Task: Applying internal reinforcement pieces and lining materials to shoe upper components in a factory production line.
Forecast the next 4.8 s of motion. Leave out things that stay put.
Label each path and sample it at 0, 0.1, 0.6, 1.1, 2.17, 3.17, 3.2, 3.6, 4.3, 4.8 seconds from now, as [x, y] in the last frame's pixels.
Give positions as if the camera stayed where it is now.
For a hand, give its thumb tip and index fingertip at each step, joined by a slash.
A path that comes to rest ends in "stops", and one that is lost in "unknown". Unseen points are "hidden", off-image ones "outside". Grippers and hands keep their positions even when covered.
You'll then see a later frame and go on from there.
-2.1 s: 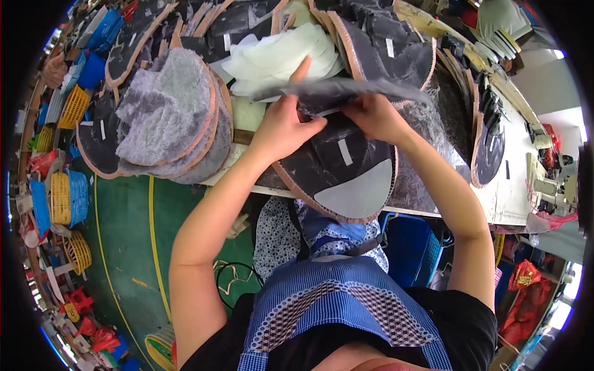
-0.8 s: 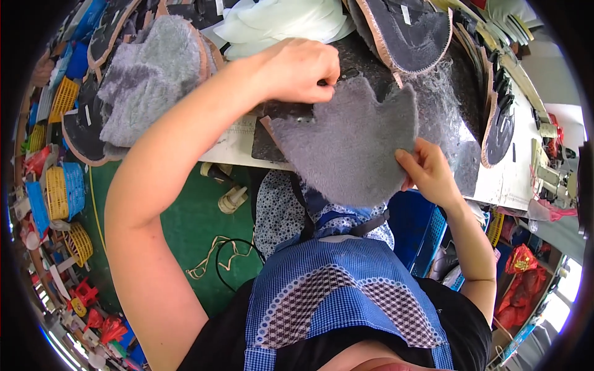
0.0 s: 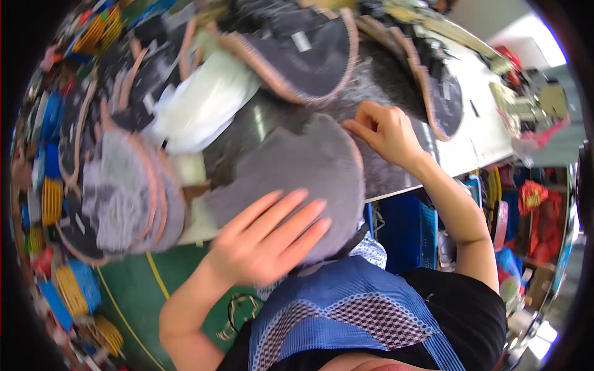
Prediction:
black shoe upper with gray fur lining: [292, 181] [246, 208] [101, 191] stops
black shoe upper with gray fur lining: [444, 100] [444, 100] [450, 111] [305, 169] [301, 163] [301, 163] [301, 163] [288, 174] [275, 162] [298, 176]
white crescent toe reinforcement piece: hidden hidden hidden hidden [269, 186] [320, 205] [317, 205] [309, 210] stops
left hand: [293, 243]/[313, 225] [226, 284]/[231, 285] [128, 237]/[110, 203] [154, 192]/[153, 175] [278, 214]/[273, 189] [289, 212]/[285, 205] [291, 212]/[290, 204] [257, 135]/[234, 116] [247, 147]/[233, 125] [244, 167]/[247, 155]
right hand: [359, 118]/[376, 121] [407, 77]/[410, 81] [477, 97]/[476, 83] [268, 119]/[253, 104] [329, 152]/[326, 152] [348, 183]/[354, 174] [345, 192]/[348, 185] [301, 122]/[300, 116] [273, 125]/[275, 120] [287, 139]/[277, 131]

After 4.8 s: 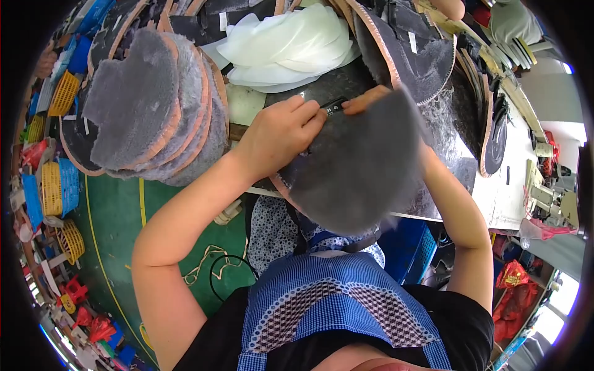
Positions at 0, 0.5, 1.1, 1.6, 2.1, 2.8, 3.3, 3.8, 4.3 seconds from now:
black shoe upper with gray fur lining: [351, 162] [354, 169] [362, 175] [338, 177] [349, 168] [349, 174] [345, 175] [342, 174] [342, 181]
left hand: [304, 130]/[311, 120] [300, 139]/[321, 118] [329, 135]/[324, 123] [351, 142]/[338, 141] [339, 155]/[340, 143] [339, 149]/[332, 143] [299, 173]/[311, 172] [317, 191]/[311, 168] [298, 186]/[280, 153]
right hand: [356, 123]/[349, 110] [356, 135]/[350, 114] [396, 155]/[389, 140] [335, 154]/[354, 130] [377, 125]/[379, 111] [393, 176]/[385, 132] [394, 174]/[385, 136] [381, 179]/[387, 133] [388, 183]/[390, 136]

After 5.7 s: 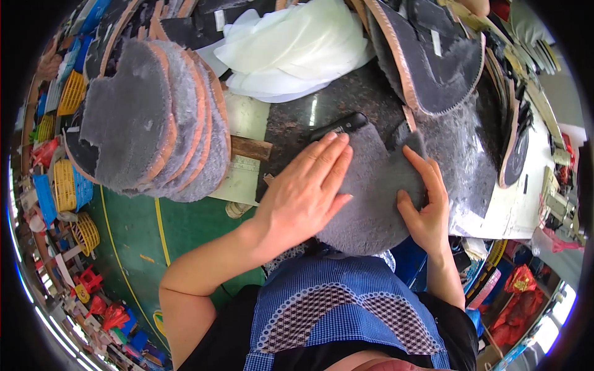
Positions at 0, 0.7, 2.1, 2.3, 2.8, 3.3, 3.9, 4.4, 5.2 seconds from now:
black shoe upper with gray fur lining: [367, 190] [360, 181] [352, 186] [341, 232] [126, 102] [124, 115] stops
black shoe upper with gray fur lining: [514, 153] [514, 153] [514, 153] [514, 153] [510, 151] [490, 203] [364, 160] [356, 169] [351, 176]
left hand: [344, 197]/[348, 150] [350, 235]/[374, 209] [355, 232]/[377, 219] [322, 258]/[352, 257] [133, 178]/[121, 134] [254, 198]/[271, 189] [350, 140]/[305, 76] [323, 145]/[294, 88] [310, 109]/[301, 64]
right hand: [408, 197]/[409, 152] [412, 181]/[414, 141] [343, 169]/[329, 130] [424, 144]/[412, 112] [527, 133]/[531, 117] [542, 209]/[548, 183] [293, 53]/[284, 42] [274, 74]/[277, 66] [359, 56]/[345, 59]

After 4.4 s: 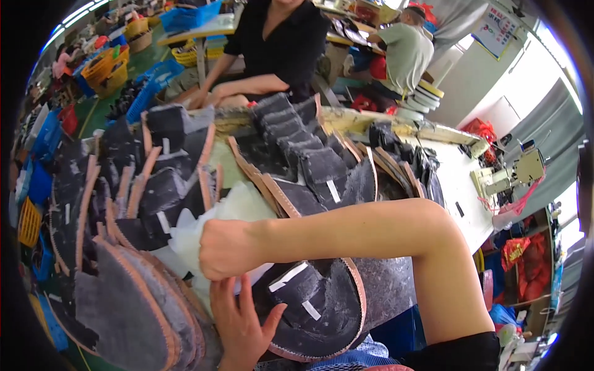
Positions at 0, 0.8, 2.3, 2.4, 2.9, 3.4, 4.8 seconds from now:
black shoe upper with gray fur lining: [311, 311] [307, 328] [307, 305] [312, 307] [310, 322] [320, 336] [322, 317]
white crescent toe reinforcement piece: hidden [224, 288] [330, 341] [330, 341] [332, 349] [376, 363] hidden
left hand: [280, 306]/[243, 276] [266, 304]/[246, 271] [276, 292]/[251, 271] [280, 297]/[254, 277] [274, 303]/[251, 294] [302, 339]/[273, 300] [268, 310]/[279, 295]
right hand: [223, 264]/[224, 257] [282, 270]/[274, 269] [312, 264]/[309, 250] [317, 267]/[315, 256] [311, 280]/[308, 289] [313, 299]/[293, 303] [318, 291]/[303, 280]

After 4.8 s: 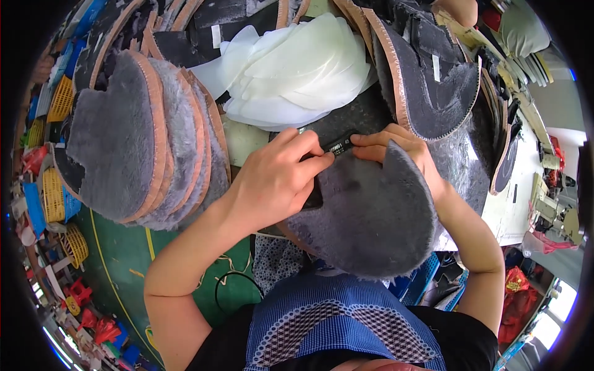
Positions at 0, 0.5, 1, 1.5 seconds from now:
black shoe upper with gray fur lining: [364, 209] [357, 206] [354, 201] [348, 204]
left hand: [304, 171]/[328, 156] [304, 144]/[323, 141] [307, 170]/[316, 161] [296, 182]/[308, 170]
right hand: [374, 173]/[363, 151] [415, 196]/[402, 195] [403, 196]/[392, 199] [383, 191]/[408, 183]

